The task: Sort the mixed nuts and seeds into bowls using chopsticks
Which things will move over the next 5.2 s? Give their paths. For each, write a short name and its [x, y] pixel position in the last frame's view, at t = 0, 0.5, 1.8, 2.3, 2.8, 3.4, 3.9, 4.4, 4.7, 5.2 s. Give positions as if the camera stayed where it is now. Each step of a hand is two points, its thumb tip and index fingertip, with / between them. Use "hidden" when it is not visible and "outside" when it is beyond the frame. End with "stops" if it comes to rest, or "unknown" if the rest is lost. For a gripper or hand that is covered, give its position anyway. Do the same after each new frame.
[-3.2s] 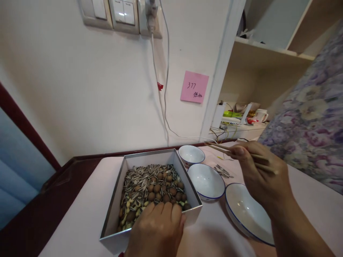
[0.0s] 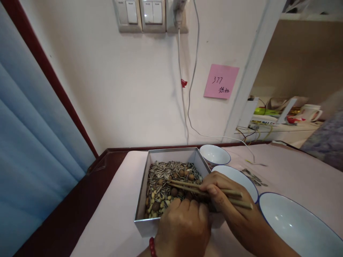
pair of wooden chopsticks: [208, 192] [304, 161] [219, 184] [298, 165] [288, 161] [200, 193] [200, 191] [296, 160] [283, 156] [201, 193]
left hand: [200, 212]/[204, 217] [205, 210]/[202, 218] [204, 210]/[202, 219] [206, 210]/[202, 219] [207, 210]/[203, 219] [201, 211]/[204, 210] [200, 210]/[203, 217] [206, 213]/[202, 221] [206, 211]/[202, 219] [199, 211]/[204, 216]
right hand: [208, 184]/[203, 198] [312, 150]/[289, 155] [216, 174]/[220, 192] [297, 154]/[276, 159] [283, 155]/[271, 161] [199, 190]/[196, 197] [202, 184]/[200, 196] [293, 150]/[282, 154] [284, 151]/[271, 154] [201, 187]/[196, 197]

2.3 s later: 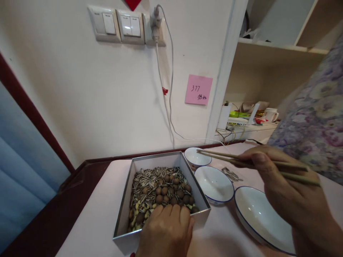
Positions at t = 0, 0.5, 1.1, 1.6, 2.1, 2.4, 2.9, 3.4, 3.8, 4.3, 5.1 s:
pair of wooden chopsticks: [252, 163] [245, 160] [179, 198] [179, 196] [253, 158] [244, 156] [179, 198] [178, 197] [203, 187] [248, 158] [183, 192]
left hand: [188, 215]/[185, 224] [189, 215]/[185, 224] [184, 216]/[186, 214] [183, 216]/[185, 222] [188, 217]/[185, 226] [188, 216]/[185, 224] [182, 216]/[186, 221] [182, 216]/[185, 219] [185, 216]/[184, 226] [188, 216]/[184, 225] [180, 217]/[185, 225]
right hand: [250, 154]/[238, 159] [242, 155]/[235, 161] [177, 195]/[175, 203] [180, 190]/[179, 202] [250, 150]/[244, 154] [243, 152]/[236, 155] [179, 192]/[175, 202] [177, 193]/[177, 207] [205, 182]/[195, 186] [243, 152]/[241, 157] [182, 188]/[181, 200]

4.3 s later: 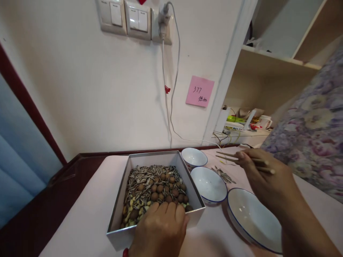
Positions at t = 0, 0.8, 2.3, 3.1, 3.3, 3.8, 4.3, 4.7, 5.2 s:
pair of wooden chopsticks: [244, 161] [180, 190] [184, 191] [184, 190] [197, 187] [244, 160] [212, 180] [192, 185] [203, 185]
left hand: [182, 214]/[179, 222] [175, 214]/[179, 222] [176, 215]/[180, 222] [176, 216]/[179, 222] [181, 214]/[179, 223] stops
right hand: [240, 154]/[237, 159] [180, 186]/[178, 197] [184, 185]/[183, 200] [185, 183]/[186, 199] [197, 180]/[193, 192] [241, 152]/[238, 159] [211, 171]/[206, 182] [190, 177]/[192, 191] [201, 177]/[199, 192]

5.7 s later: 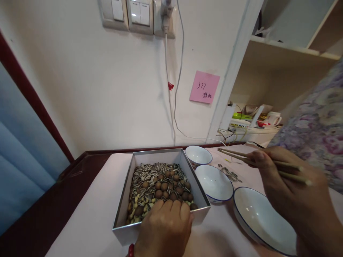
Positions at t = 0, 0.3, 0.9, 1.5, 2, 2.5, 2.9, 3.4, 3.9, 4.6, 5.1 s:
pair of wooden chopsticks: [260, 162] [256, 166] [208, 182] [213, 179] [264, 174] [262, 166] [221, 182] [209, 192] [206, 178] [211, 178] [207, 179]
right hand: [254, 155]/[249, 163] [252, 157]/[242, 160] [201, 173]/[209, 189] [207, 169]/[209, 184] [266, 161]/[251, 168] [257, 157]/[246, 164] [218, 174]/[214, 187] [208, 179]/[208, 196] [206, 168]/[202, 181] [208, 169]/[210, 185] [204, 170]/[206, 186]

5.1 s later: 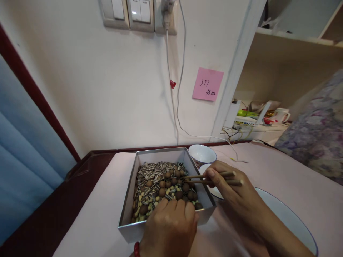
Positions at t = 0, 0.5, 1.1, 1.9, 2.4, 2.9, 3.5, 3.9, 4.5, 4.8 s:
pair of wooden chopsticks: [212, 178] [215, 178] [215, 179] [275, 164] [271, 163] [210, 178] [226, 175] [267, 157] [210, 177] [207, 176]
right hand: [208, 168]/[211, 185] [211, 169]/[214, 186] [211, 169]/[213, 186] [278, 151]/[263, 157] [269, 152]/[255, 156] [207, 169]/[207, 183] [226, 165]/[218, 176] [263, 146]/[256, 155] [208, 168]/[204, 181] [206, 167]/[203, 179]

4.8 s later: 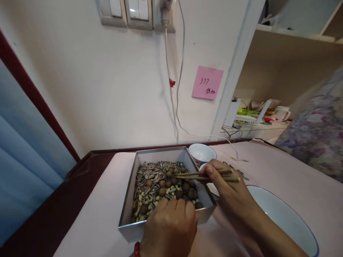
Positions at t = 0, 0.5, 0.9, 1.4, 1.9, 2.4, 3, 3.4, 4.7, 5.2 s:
pair of wooden chopsticks: [207, 176] [205, 178] [206, 181] [201, 182] [203, 184] [255, 175] [262, 162] [211, 180] [204, 181] [204, 180]
right hand: [206, 166]/[204, 178] [205, 168]/[203, 182] [206, 169]/[205, 184] [199, 175]/[200, 189] [199, 176]/[203, 192] [255, 164]/[240, 170] [261, 155]/[247, 160] [207, 171]/[207, 187] [201, 174]/[203, 189] [203, 173]/[206, 189]

